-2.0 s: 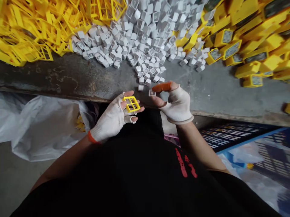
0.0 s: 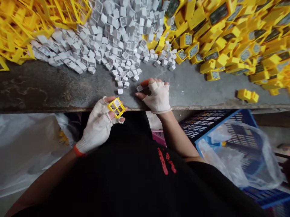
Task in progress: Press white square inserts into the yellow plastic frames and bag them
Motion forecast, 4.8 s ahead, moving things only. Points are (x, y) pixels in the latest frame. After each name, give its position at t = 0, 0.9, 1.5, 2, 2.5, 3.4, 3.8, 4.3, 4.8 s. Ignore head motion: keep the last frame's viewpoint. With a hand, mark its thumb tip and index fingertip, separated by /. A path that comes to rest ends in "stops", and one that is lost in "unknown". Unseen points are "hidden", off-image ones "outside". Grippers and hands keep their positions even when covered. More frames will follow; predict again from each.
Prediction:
yellow four-cell plastic frame: (117, 108) (104, 112) (113, 114) (112, 110) (113, 111) (117, 121) (117, 108) (121, 110) (123, 112)
yellow plastic housing: hidden hidden hidden hidden hidden hidden (160, 44) (147, 89) (141, 94)
white square insert: (117, 104) (106, 108) (114, 109) (114, 106) (114, 107) (119, 106) (121, 106) (125, 107) (126, 108)
white square insert: (140, 88) (106, 116) (117, 118) (111, 114) (112, 115) (112, 122) (112, 113) (117, 113) (121, 113)
white square insert: (120, 92) (121, 93) (118, 116) (115, 113) (114, 114) (119, 124) (121, 110) (124, 114) (125, 117)
white square insert: hidden hidden hidden hidden (126, 93) (115, 119) (113, 108) (118, 107) (122, 105)
left hand: (118, 109)/(114, 99) (102, 112)/(103, 105) (114, 117)/(111, 105) (110, 109)/(111, 104) (111, 111)/(112, 107) (119, 111)/(124, 113) (120, 110)/(121, 103) (122, 108)/(123, 104) (119, 107)/(122, 106)
right hand: (137, 91)/(141, 87) (119, 95)/(121, 89) (122, 119)/(119, 116) (133, 86)/(131, 84) (128, 86)/(124, 87) (126, 119)/(117, 113) (157, 52)/(158, 37) (146, 90)/(146, 85) (135, 104)/(133, 85)

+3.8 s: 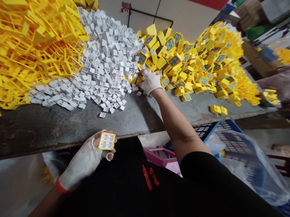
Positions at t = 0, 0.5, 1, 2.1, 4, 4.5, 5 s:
yellow four-cell plastic frame: (107, 141) (111, 143) (112, 144) (106, 149) hidden hidden outside
yellow plastic housing: (140, 79) (135, 115) (128, 124) (113, 148) hidden hidden outside
white square insert: (103, 144) (107, 146) (110, 147) hidden hidden hidden hidden
white square insert: (109, 145) (112, 149) (113, 152) hidden hidden hidden hidden
white square insert: (105, 137) (109, 136) (113, 134) hidden hidden hidden hidden
right hand: (139, 84)/(138, 75) (134, 116)/(133, 112) (124, 134)/(120, 116) (113, 159)/(104, 145) unknown

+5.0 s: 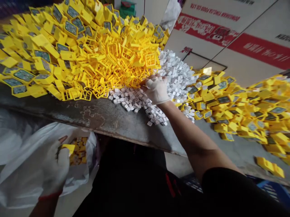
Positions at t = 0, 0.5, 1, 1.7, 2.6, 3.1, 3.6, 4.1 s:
yellow four-cell plastic frame: hidden (144, 89) (145, 149) (145, 140) (147, 142) (142, 138) (151, 147) (148, 147)
white square insert: hidden hidden hidden (146, 142) (148, 146) (141, 142) (150, 150) (147, 150)
white square insert: hidden hidden hidden hidden hidden hidden (152, 142) (146, 144)
left hand: (71, 145)/(74, 139) (109, 130)/(112, 126) (144, 143)/(145, 139) (146, 144)/(140, 133) (149, 150)/(144, 138) (139, 132)/(141, 132) (152, 143)/(150, 139) (146, 141)/(146, 139)
right hand: (139, 86)/(139, 86) (138, 92)/(140, 93) (149, 153)/(148, 149) (147, 146)/(147, 143) (148, 153)/(147, 150) (152, 118)/(151, 118) (152, 146)/(150, 142) (151, 145)/(146, 138)

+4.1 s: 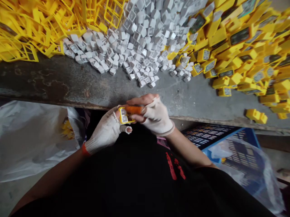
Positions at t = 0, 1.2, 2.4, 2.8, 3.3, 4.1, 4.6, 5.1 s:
yellow four-cell plastic frame: (126, 115) (125, 111) (128, 106) (128, 105) (126, 108) (136, 110) (133, 112) (137, 117)
yellow plastic housing: hidden hidden hidden hidden (182, 60) (151, 109) (142, 113) (137, 115)
white square insert: (125, 119) (123, 116) (127, 110) (127, 109) (125, 112) (135, 114) hidden hidden
white square insert: (123, 112) (121, 109) (124, 104) (124, 103) (122, 106) (135, 107) hidden hidden
white square insert: hidden (126, 108) (129, 102) (128, 101) (127, 104) (139, 106) hidden hidden
white square insert: hidden (148, 80) (132, 107) (132, 107) (129, 110) (139, 113) hidden hidden
left hand: (122, 108)/(124, 107) (123, 107)/(121, 105) (127, 102)/(123, 98) (128, 100)/(123, 99) (125, 104)/(123, 100) (133, 102)/(136, 100) (135, 107)/(136, 103) (143, 127)/(137, 108)
right hand: (128, 112)/(125, 106) (142, 84)/(143, 85) (158, 83)/(154, 78) (172, 63)/(176, 55) (176, 69)/(181, 56) (152, 123)/(148, 97) (142, 124)/(136, 103) (144, 129)/(136, 106)

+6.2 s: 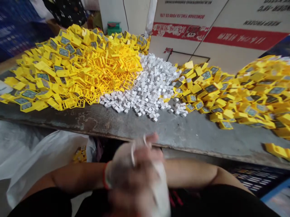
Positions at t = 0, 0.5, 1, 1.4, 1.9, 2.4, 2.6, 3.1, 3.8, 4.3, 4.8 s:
yellow four-cell plastic frame: hidden hidden hidden (136, 139) (141, 132) (148, 137) (149, 138) (146, 135) (150, 141) (147, 138) (146, 137)
white square insert: hidden hidden hidden hidden (156, 117) (154, 137) (153, 140) (147, 138) (152, 144) (149, 141) (148, 140)
white square insert: hidden hidden hidden hidden hidden hidden hidden (160, 112) (150, 136) (145, 135) (144, 134)

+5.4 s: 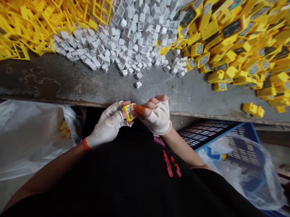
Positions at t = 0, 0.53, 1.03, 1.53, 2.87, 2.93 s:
yellow four-cell plastic frame: (130, 112) (122, 105) (126, 121) (129, 106) (134, 104) (134, 104)
white square insert: (128, 109) (118, 103) hidden hidden hidden hidden
white square insert: (132, 108) (123, 101) hidden hidden hidden hidden
white square insert: (138, 85) (136, 84) hidden hidden (137, 108) (137, 108)
left hand: (129, 111)/(128, 104) (120, 100)/(118, 99) (129, 115)/(131, 113) (131, 108)/(136, 102) (134, 114)/(130, 98) (135, 117)/(133, 99)
right hand: (130, 110)/(132, 110) (137, 83)/(137, 82) (125, 115)/(119, 114) (128, 117)/(121, 112) (133, 110)/(136, 109) (132, 110)/(137, 109)

